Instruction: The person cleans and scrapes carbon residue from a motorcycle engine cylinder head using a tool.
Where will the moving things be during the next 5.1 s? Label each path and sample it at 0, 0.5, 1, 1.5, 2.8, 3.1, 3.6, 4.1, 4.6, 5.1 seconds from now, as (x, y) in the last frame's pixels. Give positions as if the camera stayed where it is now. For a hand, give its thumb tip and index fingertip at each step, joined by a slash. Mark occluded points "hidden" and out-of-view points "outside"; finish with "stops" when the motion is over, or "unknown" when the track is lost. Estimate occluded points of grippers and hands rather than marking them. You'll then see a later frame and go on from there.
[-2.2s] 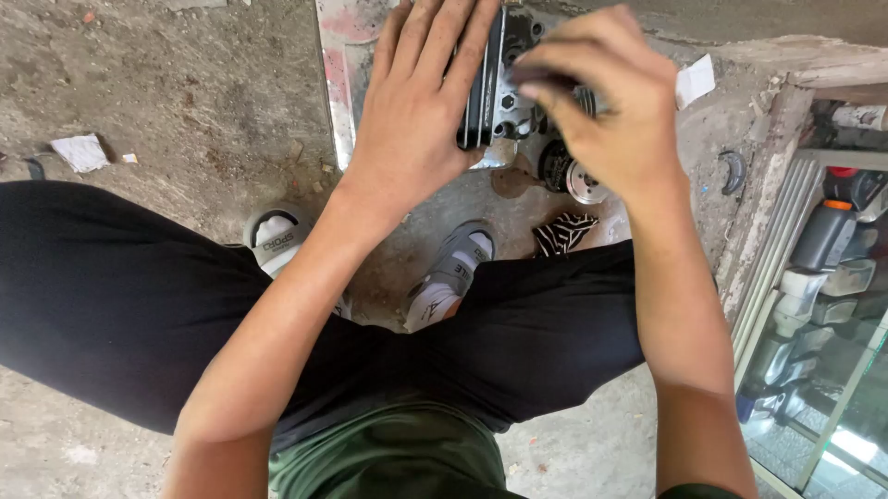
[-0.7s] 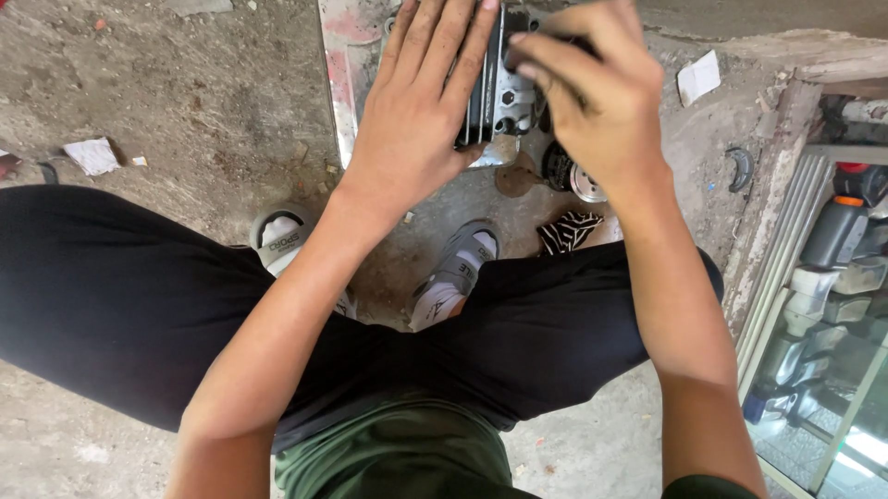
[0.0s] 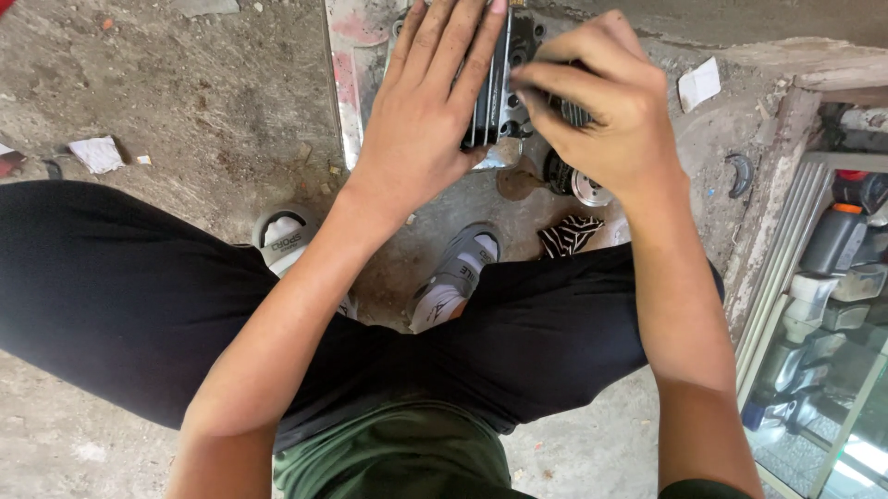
folded dark sandpaper: (544, 80) (539, 62) (540, 79) (537, 78) (556, 51) (550, 81) (550, 95) (546, 94) (541, 114) (553, 121)
right hand: (533, 92)/(525, 72) (530, 69)/(527, 52) (530, 88)/(529, 68) (546, 82)/(530, 58) (547, 58)/(533, 58) (552, 90)/(523, 79) (529, 98)/(526, 85) (553, 97)/(539, 84) (531, 128)/(529, 117) (540, 138)/(535, 116)

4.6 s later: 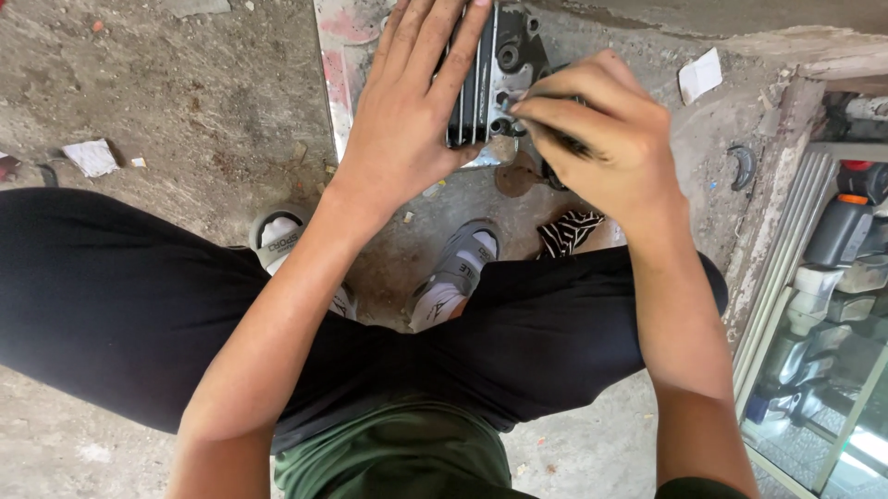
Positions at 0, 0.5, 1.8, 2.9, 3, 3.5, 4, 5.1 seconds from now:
folded dark sandpaper: (538, 105) (551, 112) (544, 125) (585, 99) (565, 117) (545, 102) (579, 123) (543, 117)
right hand: (528, 120)/(526, 108) (538, 130)/(532, 107) (547, 140)/(515, 121) (564, 109)/(560, 101) (545, 126)/(541, 121) (531, 116)/(529, 89) (593, 127)/(581, 100) (524, 130)/(548, 105)

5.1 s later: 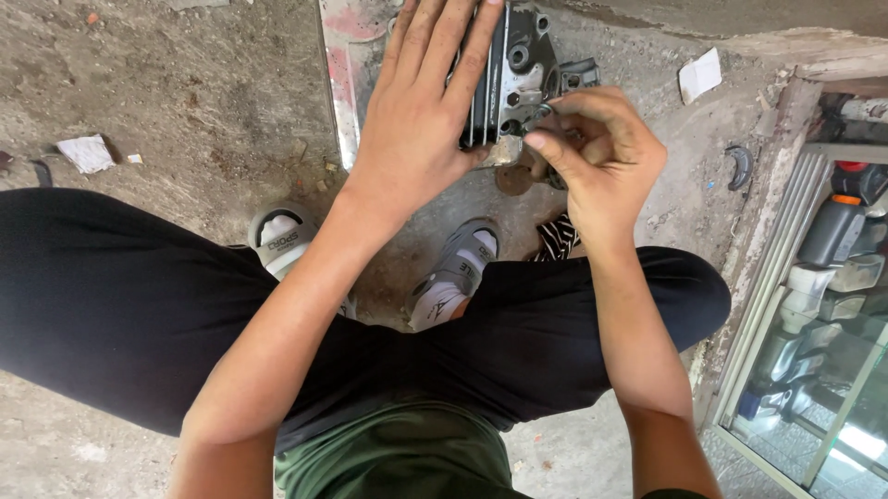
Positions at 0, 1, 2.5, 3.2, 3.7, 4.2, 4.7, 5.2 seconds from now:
left hand: (490, 145)/(488, 3) (492, 147)/outside (487, 137)/(470, 23) (503, 140)/(470, 16) stops
right hand: (532, 132)/(558, 107) (542, 127)/(556, 115) (536, 105)/(552, 94) (534, 108)/(548, 93) (533, 104)/(550, 90) (538, 99)/(551, 82) (539, 97)/(556, 81) (542, 91)/(559, 75)

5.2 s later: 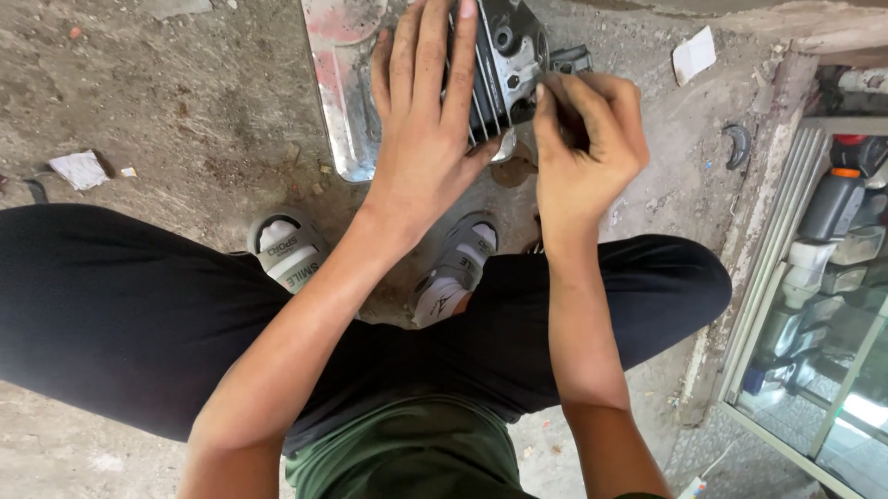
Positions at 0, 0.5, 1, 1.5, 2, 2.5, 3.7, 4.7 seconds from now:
folded dark sandpaper: (565, 111) (561, 117) (554, 121) (553, 124) (549, 125) (554, 123) (552, 101) (593, 89)
left hand: (497, 146)/(462, 20) (499, 145)/(463, 22) (496, 145)/(460, 24) (498, 136)/(462, 22) (498, 135)/(463, 23) (503, 145)/(465, 15) (490, 152)/outside (487, 153)/outside
right hand: (542, 91)/(559, 75) (537, 97)/(553, 82) (530, 102)/(546, 88) (529, 102)/(546, 91) (524, 105)/(540, 93) (534, 101)/(548, 83) (550, 109)/(521, 103) (578, 85)/(558, 85)

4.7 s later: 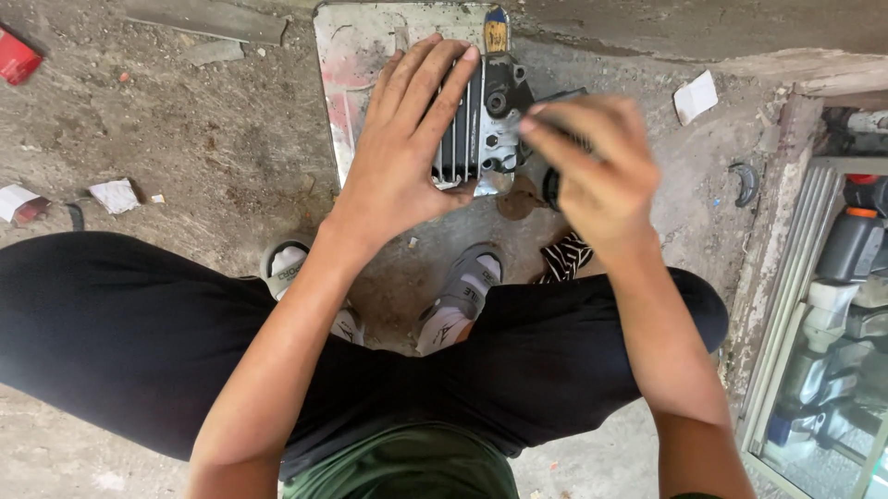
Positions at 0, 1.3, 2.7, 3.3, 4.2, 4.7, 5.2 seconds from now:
folded dark sandpaper: (555, 130) (542, 117) (575, 120) (573, 135) (541, 130) (544, 136) (551, 137)
right hand: (543, 126)/(520, 128) (542, 120)/(509, 106) (585, 108)/(580, 91) (592, 108)/(579, 86) (523, 137)/(533, 111) (515, 135)/(524, 120) (522, 139)/(527, 122)

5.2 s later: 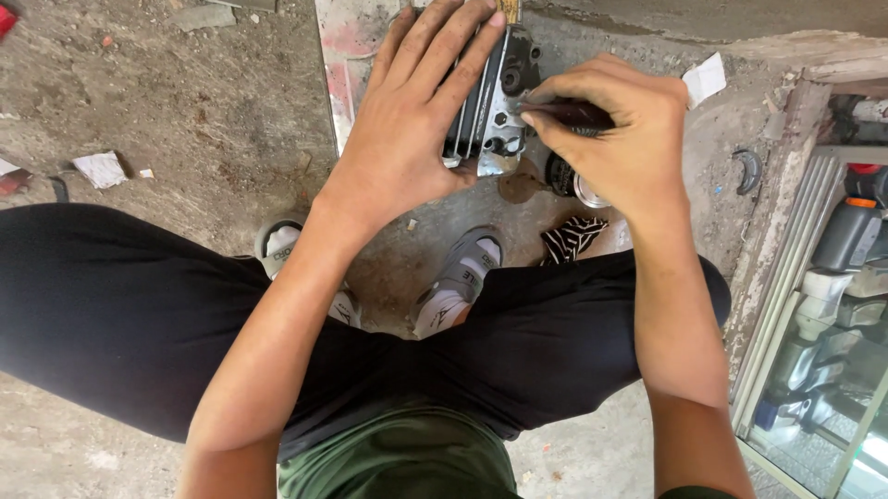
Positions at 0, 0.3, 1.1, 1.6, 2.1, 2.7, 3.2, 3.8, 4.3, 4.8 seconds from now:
finned metal cylinder head: (481, 97) (482, 98) (483, 98) (484, 101) (483, 101) (479, 98) (482, 100) (476, 88) (495, 84) (522, 85)
folded dark sandpaper: (565, 112) (565, 113) (560, 112) (553, 112) (558, 114) (572, 91) (548, 111) (540, 114) (583, 95) (595, 53)
left hand: (474, 169)/(502, 14) (473, 165)/(502, 15) (470, 170)/(503, 20) (476, 172)/(502, 23) (470, 177)/(503, 27) (476, 176)/(491, 17) (469, 173)/(493, 23) (475, 166)/(484, 11) (486, 158)/(490, 17) (502, 152)/(496, 12)
right hand: (534, 114)/(541, 95) (539, 118)/(542, 100) (536, 117)/(536, 100) (526, 114)/(531, 99) (532, 120)/(531, 99) (542, 87)/(549, 73) (516, 106)/(523, 94) (503, 109)/(511, 93) (562, 92)/(574, 69) (580, 58)/(583, 42)

